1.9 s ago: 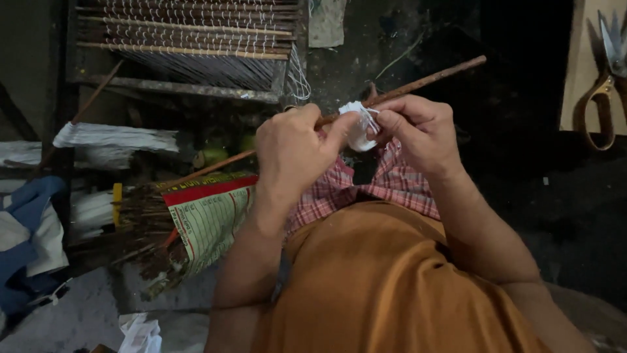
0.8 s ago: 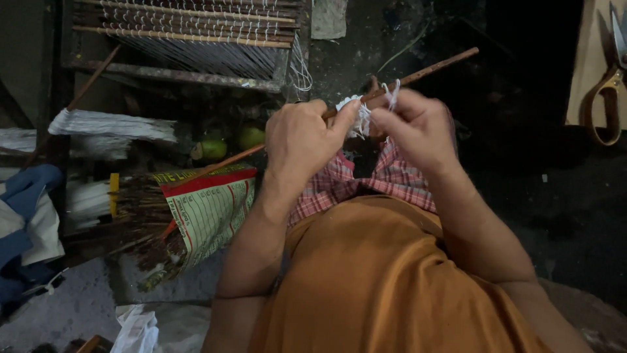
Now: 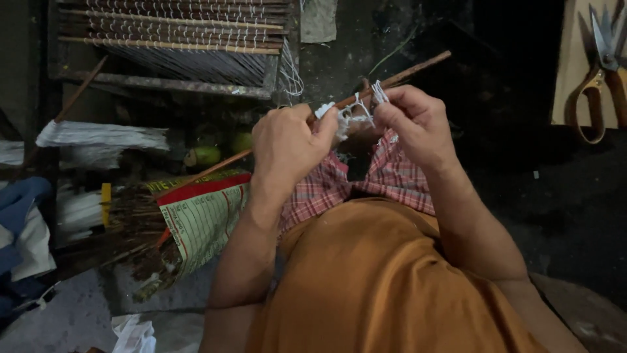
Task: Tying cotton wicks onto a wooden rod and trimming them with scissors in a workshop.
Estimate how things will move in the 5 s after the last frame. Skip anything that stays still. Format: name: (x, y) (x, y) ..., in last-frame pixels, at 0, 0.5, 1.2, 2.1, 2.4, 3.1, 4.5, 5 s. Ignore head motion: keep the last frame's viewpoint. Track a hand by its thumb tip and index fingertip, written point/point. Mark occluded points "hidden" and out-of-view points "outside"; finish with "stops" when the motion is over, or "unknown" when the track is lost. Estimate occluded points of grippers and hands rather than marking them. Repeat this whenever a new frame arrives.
wooden rod: (328, 111) (340, 116) (337, 118) (326, 116) (328, 119) (333, 112) (327, 84) (348, 75)
bunch of white cotton wicks: (343, 118) (338, 118) (338, 124) (331, 121) (338, 122) (346, 120) (335, 121) (352, 96)
left hand: (341, 113)/(311, 134) (361, 116)/(321, 133) (359, 118)/(317, 137) (338, 119)/(312, 115) (343, 118)/(319, 113) (334, 117)/(337, 107) (321, 91)/(323, 85) (337, 89)/(335, 85)
right hand: (376, 105)/(372, 99) (362, 119)/(358, 119) (356, 126)/(353, 122) (390, 96)/(383, 101) (370, 114)/(367, 114) (407, 91)/(399, 89) (409, 123)/(407, 132) (370, 108)/(367, 107)

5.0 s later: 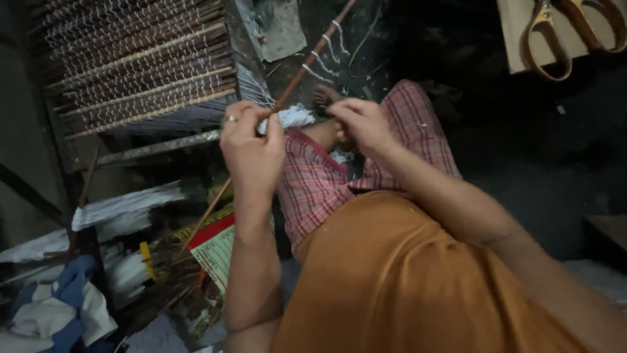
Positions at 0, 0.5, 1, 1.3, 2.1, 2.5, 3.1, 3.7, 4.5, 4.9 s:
wooden rod: (280, 101) (289, 115) (302, 105) (301, 106) (305, 109) (303, 110) (298, 113) (300, 116) (317, 112) (306, 111)
bunch of white cotton wicks: (292, 118) (293, 141) (283, 137) (282, 142) (285, 144) (285, 146) (287, 149) (286, 148) (300, 154) (280, 146)
left hand: (276, 116)/(272, 114) (272, 138)/(261, 128) (270, 146)/(266, 160) (275, 140)/(265, 165) (281, 142)/(269, 168) (281, 140)/(272, 168) (279, 143)/(269, 171) (279, 146)/(270, 169) (291, 138)/(273, 168) (286, 140)/(265, 163)
right hand: (333, 113)/(330, 112) (317, 75)/(321, 82) (294, 130)/(291, 126) (304, 121)/(302, 120) (298, 136)/(299, 132) (308, 116)/(306, 119) (305, 124)/(306, 121) (323, 107)/(322, 113) (363, 98)/(362, 103) (376, 74)/(378, 82)

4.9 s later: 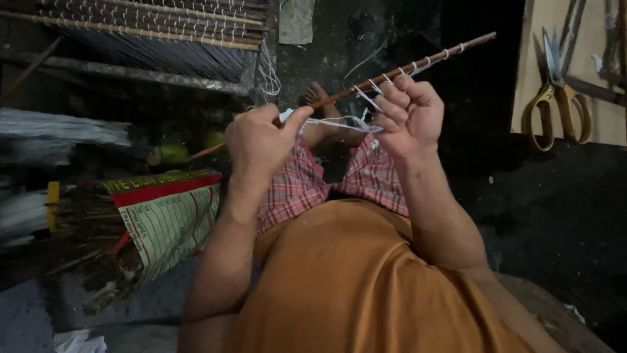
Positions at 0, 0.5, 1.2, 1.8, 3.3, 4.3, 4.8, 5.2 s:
wooden rod: (343, 94) (329, 93) (316, 72) (351, 74) (373, 74) (372, 77) (371, 79) (378, 79)
left hand: (313, 114)/(278, 131) (305, 109)/(271, 134) (300, 91)/(263, 121) (300, 105)/(275, 128) (303, 117)/(277, 144) (292, 114)/(274, 148) (309, 117)/(276, 142) (312, 120)/(278, 144)
right hand: (414, 87)/(412, 95) (375, 126)/(374, 134) (363, 123)/(364, 132) (325, 80)/(320, 80) (320, 111)/(316, 108) (327, 109)/(324, 107) (330, 108)/(329, 107) (344, 98)/(340, 105)

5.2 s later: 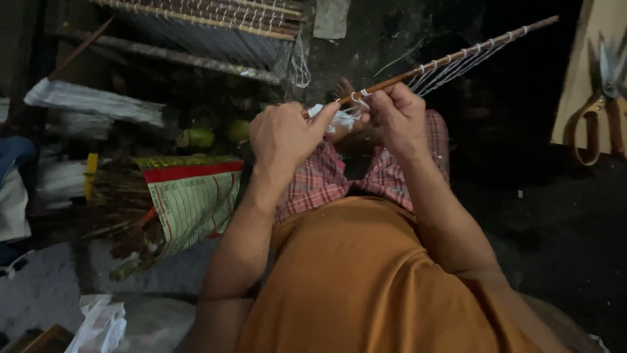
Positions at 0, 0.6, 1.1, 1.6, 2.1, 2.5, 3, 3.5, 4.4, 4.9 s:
wooden rod: (411, 74) (422, 83) (432, 73) (429, 69) (413, 56) (397, 56) (413, 54) (415, 57) stops
bunch of white cotton wicks: (336, 117) (329, 113) (356, 125) (352, 120) (338, 122) (317, 97) (331, 117) (327, 109) (322, 111) (323, 115)
left hand: (340, 110)/(303, 133) (346, 109)/(308, 130) (353, 108)/(315, 130) (343, 105)/(305, 128) (339, 95)/(300, 124) (334, 93)/(301, 121) (322, 95)/(292, 125) (318, 103)/(300, 126) (334, 107)/(300, 129) (334, 106)/(303, 130)
right hand: (374, 92)/(369, 99) (382, 106)/(378, 107) (422, 97)/(422, 105) (432, 87)/(429, 96) (390, 127)/(393, 134) (370, 124)/(370, 125) (356, 74)/(348, 78) (338, 106)/(336, 101) (347, 99)/(344, 101) (349, 103)/(353, 98)

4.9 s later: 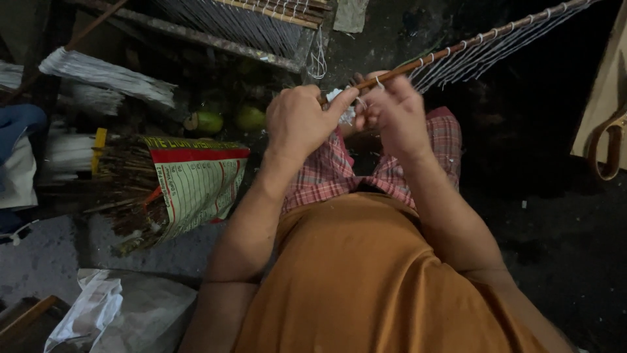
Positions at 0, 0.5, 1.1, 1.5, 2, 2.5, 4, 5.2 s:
wooden rod: (441, 54) (438, 57) (442, 59) (444, 63) (446, 63) (459, 60) (471, 63) (454, 29)
bunch of white cotton wicks: (342, 105) (345, 111) (344, 108) (343, 107) (344, 105) (348, 109) (361, 119) (342, 98)
left hand: (356, 96)/(320, 118) (346, 94)/(325, 118) (352, 97)/(319, 121) (352, 100)/(323, 120) (353, 101)/(323, 120) (353, 102)/(320, 121) (364, 100)/(326, 118) (361, 68)/(321, 95)
right hand: (369, 95)/(373, 90) (351, 103)/(351, 103) (366, 97)/(363, 99) (359, 104)/(359, 106) (363, 102)/(364, 105) (391, 89)/(384, 93) (431, 95)/(431, 103) (393, 121)/(396, 133)

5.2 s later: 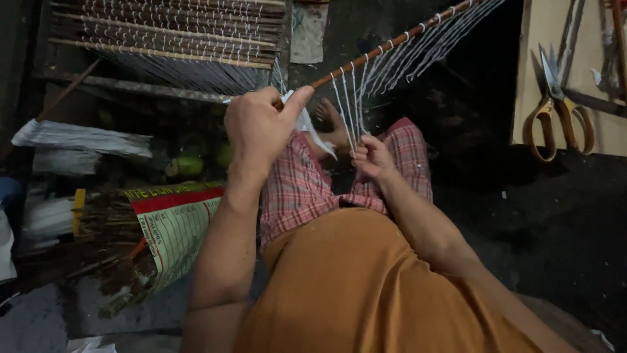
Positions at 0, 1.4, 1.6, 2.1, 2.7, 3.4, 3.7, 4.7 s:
wooden rod: (382, 49) (363, 60) (362, 58) (357, 64) (356, 66) (365, 67) (365, 67) (375, 54)
left hand: (310, 93)/(280, 122) (293, 123)/(302, 98) (290, 121)/(302, 103) (294, 122)/(304, 104) (292, 125)/(304, 105) (297, 127)/(311, 109) (296, 128)/(310, 109) (285, 121)/(300, 103)
right hand: (360, 136)/(365, 146) (313, 119)/(312, 114) (316, 115)/(312, 111) (323, 108)/(319, 111) (320, 118)/(316, 116) (323, 117)/(321, 118) (334, 104)/(330, 110) (337, 141)/(339, 148)

